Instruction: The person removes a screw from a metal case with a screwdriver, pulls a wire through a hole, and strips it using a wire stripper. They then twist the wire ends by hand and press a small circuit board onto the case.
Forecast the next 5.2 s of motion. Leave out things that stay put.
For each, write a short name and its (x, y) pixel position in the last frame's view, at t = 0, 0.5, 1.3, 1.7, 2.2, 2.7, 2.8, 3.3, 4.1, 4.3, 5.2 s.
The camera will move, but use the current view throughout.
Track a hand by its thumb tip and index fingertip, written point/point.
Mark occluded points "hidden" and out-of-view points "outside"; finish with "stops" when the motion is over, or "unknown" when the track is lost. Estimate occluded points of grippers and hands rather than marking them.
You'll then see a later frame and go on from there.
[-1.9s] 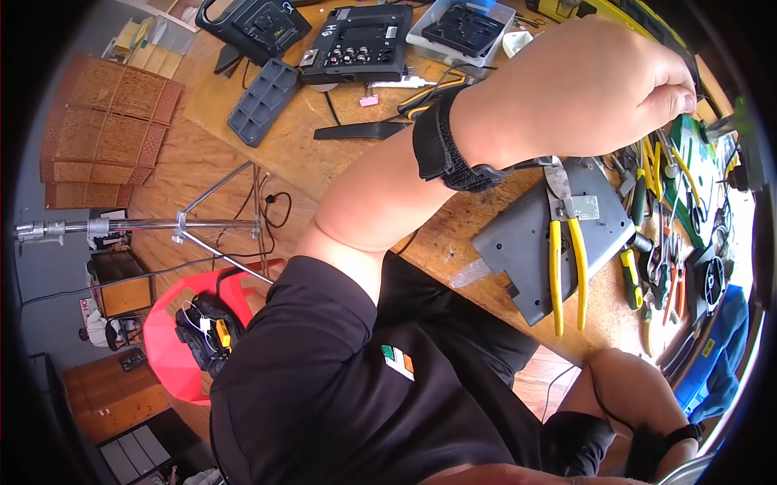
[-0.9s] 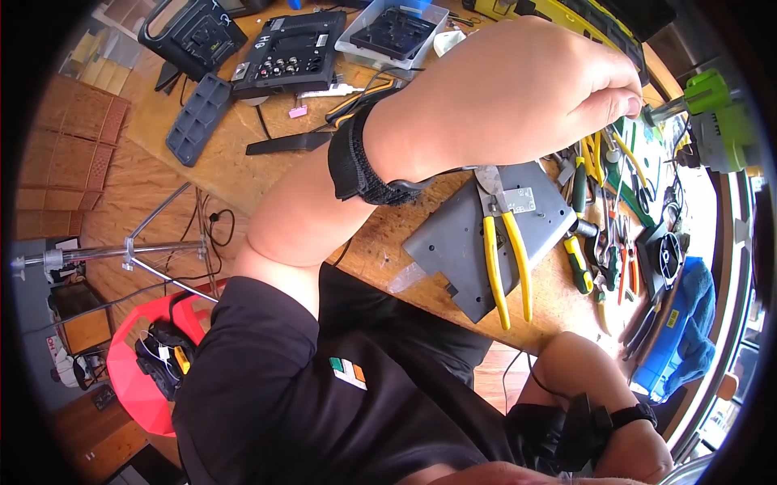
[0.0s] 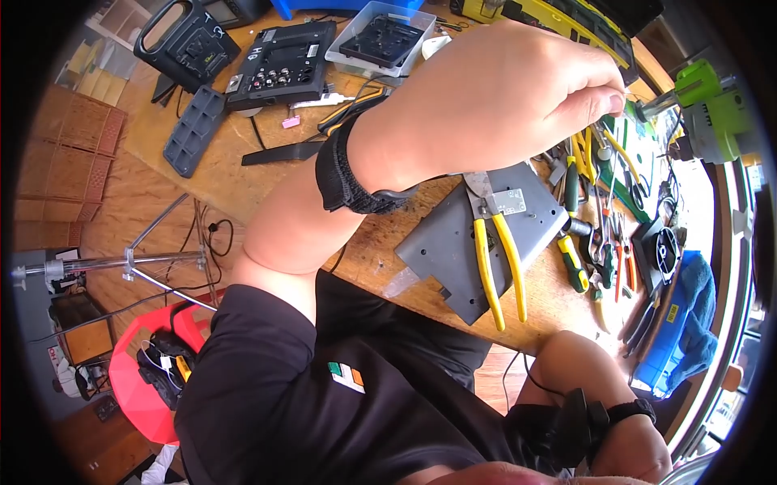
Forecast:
left hand: (615, 109)/(598, 97) (615, 112)/(599, 103) (618, 108)/(605, 98) (596, 77)/(591, 78) (590, 80)/(588, 80) (573, 68)/(577, 69) (584, 73)/(586, 74) (587, 95)/(578, 89) unknown

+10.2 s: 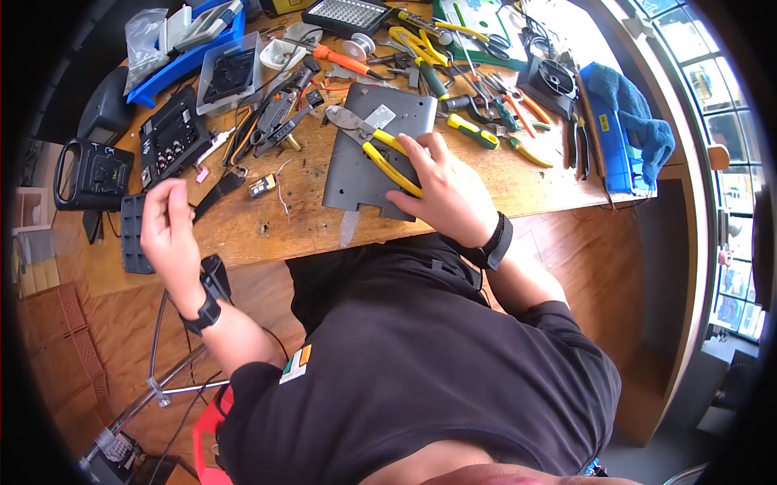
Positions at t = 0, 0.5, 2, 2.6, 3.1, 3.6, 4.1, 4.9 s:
yellow-handled cable cutter: (376, 144) (407, 131) (511, 98) stops
thin orange wire: hidden hidden (374, 165) (390, 176) (388, 177) (393, 190) (397, 199) (383, 98)
left hand: (178, 187)/(182, 182) (163, 213)/(167, 209) (333, 166)/(334, 171) (351, 178)/(352, 184) (351, 180)/(350, 186) (357, 192)/(356, 197) (365, 201)/(363, 203) (351, 108)/(343, 105)
right hand: (395, 194)/(406, 137) (432, 176)/(440, 134) (517, 120)/(529, 106) (516, 125)/(532, 107) (521, 122)/(535, 106) (463, 164)/(468, 139) (419, 199)/(411, 179) (414, 111)/(411, 102)

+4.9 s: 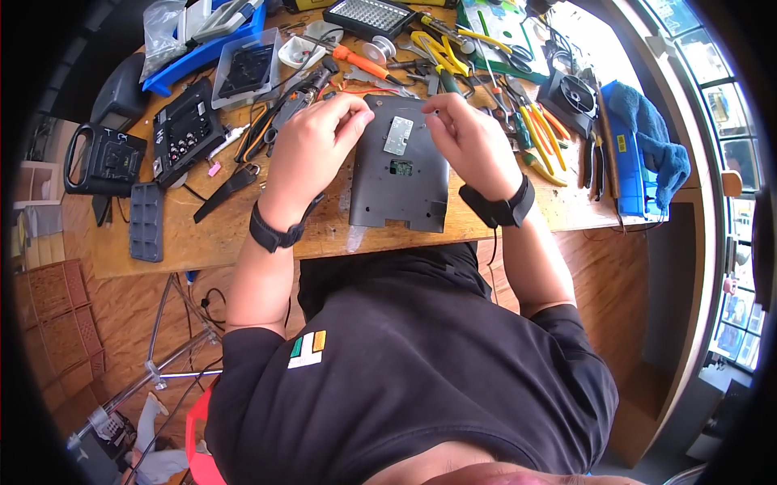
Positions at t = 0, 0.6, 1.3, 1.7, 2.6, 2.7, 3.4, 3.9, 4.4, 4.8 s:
thin orange wire: (401, 108) (381, 97) (392, 110) (400, 115) (395, 110) (394, 110) (390, 107) (380, 105) stops
left hand: (367, 116)/(359, 112) (358, 102)/(351, 100) (363, 122)/(358, 117) (368, 134)/(364, 126) (359, 143)/(360, 134) (359, 146)/(359, 137) (371, 153)/(370, 144) (377, 164)/(381, 155) stops
right hand: (431, 123)/(428, 114) (410, 96)/(408, 93) (437, 123)/(430, 116) (448, 136)/(439, 125) (442, 154)/(437, 142) (442, 159)/(437, 147) (441, 182)/(431, 174) (425, 175)/(414, 169) (415, 164)/(414, 159) (415, 170)/(416, 164)

